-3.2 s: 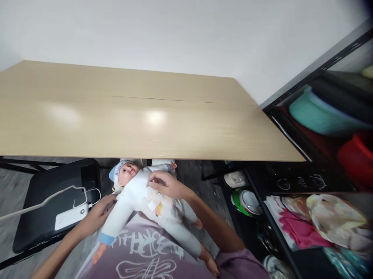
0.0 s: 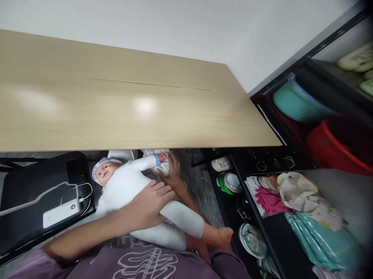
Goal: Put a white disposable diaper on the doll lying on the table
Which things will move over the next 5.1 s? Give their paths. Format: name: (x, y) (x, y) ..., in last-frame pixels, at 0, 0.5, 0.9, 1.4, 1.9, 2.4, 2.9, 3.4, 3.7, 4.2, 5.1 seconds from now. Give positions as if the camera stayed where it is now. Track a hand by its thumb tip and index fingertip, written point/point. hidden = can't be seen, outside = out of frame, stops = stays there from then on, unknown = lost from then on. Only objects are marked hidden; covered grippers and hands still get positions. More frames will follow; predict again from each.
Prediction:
baby doll in white clothes: (135, 194) (136, 193) (134, 193) (135, 194) (129, 194) (131, 194) (125, 205) (152, 191) (152, 144) (145, 110) (143, 75)
left hand: (163, 211)/(172, 202) (164, 212)/(173, 201) (166, 213)/(173, 202) (168, 215)/(178, 207) (160, 216)/(172, 204) (163, 216)/(173, 203) (109, 219)/(102, 207) (114, 186)/(111, 164) (123, 138)/(119, 131) (124, 109)/(116, 105) (126, 79)/(119, 71)
right hand: (158, 170)/(166, 155) (160, 156)/(159, 150) unknown

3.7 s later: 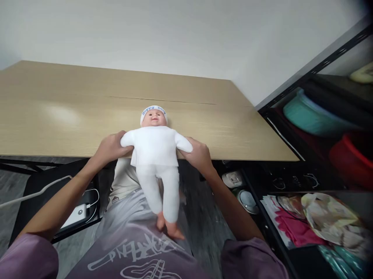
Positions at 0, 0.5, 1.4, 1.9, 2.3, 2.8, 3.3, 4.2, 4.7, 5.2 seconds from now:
baby doll in white clothes: (156, 153) (152, 122) (152, 91) stops
left hand: (131, 146)/(128, 140) (134, 121)/(127, 117) (137, 95)/(132, 89) (132, 97)/(128, 88) (124, 98)/(123, 90) (117, 88)/(115, 93) (115, 91)/(115, 95) (113, 93)/(113, 96) unknown
right hand: (179, 146)/(179, 141) (172, 122)/(175, 120) (168, 96)/(172, 93) (170, 97)/(176, 90) (174, 101)/(180, 92) (186, 100)/(185, 98) (185, 101)/(185, 101) (186, 102)/(186, 101) (184, 108)/(187, 102) (178, 169)/(176, 167)

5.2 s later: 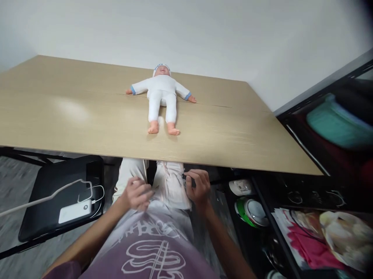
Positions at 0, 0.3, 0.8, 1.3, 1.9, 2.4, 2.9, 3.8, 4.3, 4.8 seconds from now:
baby doll in white clothes: (162, 88) (162, 88) (162, 88) (162, 88) (162, 88) (162, 88) (164, 89) (163, 83) (159, 81) (160, 78)
white disposable diaper: (171, 184) (171, 184) (178, 207) (159, 183) (160, 179) (161, 169) (161, 164) (165, 137) hidden hidden
left hand: (155, 197)/(150, 192) (170, 174)/(163, 176) (169, 218)/(164, 185) (158, 179)/(152, 166) (163, 179)/(157, 164) (138, 139)/(137, 136) (162, 129)/(175, 130) (181, 92)/(183, 84) (179, 87)/(181, 80) (177, 81)/(177, 75)
right hand: (187, 174)/(185, 172) (177, 179)/(179, 176) (183, 213)/(183, 194) (168, 181)/(168, 176) (150, 159)/(152, 143) (149, 151)/(152, 137) (151, 153)/(153, 139) (155, 118)/(154, 109) unknown

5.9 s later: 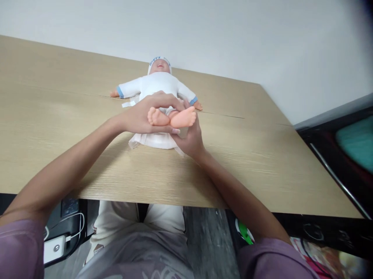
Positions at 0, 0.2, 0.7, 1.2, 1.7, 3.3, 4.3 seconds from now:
baby doll in white clothes: (159, 91) (160, 91) (157, 91) (157, 92) (157, 100) stops
white disposable diaper: (156, 136) (156, 136) (156, 136) (156, 136) (156, 136) (156, 112) (157, 125)
left hand: (180, 136)/(184, 118) (168, 137)/(176, 121) (132, 139)/(142, 135) (132, 141)/(147, 135) (137, 141)/(147, 138) unknown
right hand: (167, 127)/(178, 101) (167, 126)/(167, 108) (183, 135)/(173, 137) (182, 136)/(171, 136) (180, 138)/(171, 134) (168, 95)/(165, 99) (182, 125)/(190, 128)

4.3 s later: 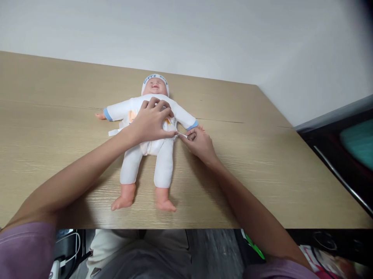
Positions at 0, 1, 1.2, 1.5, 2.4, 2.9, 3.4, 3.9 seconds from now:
left hand: (176, 134)/(172, 120) (172, 132)/(173, 109) (170, 133)/(174, 107) (146, 114)/(146, 104) (118, 130)/(111, 132) (116, 122)/(110, 125) (118, 115)/(114, 122) (141, 104)/(139, 119)
right hand: (179, 135)/(187, 137) (166, 123)/(169, 119) (167, 138)/(160, 119) (169, 139)/(159, 116) (130, 123)/(131, 119) (129, 122)/(124, 106) (128, 120)/(126, 105) (132, 118)/(132, 100)

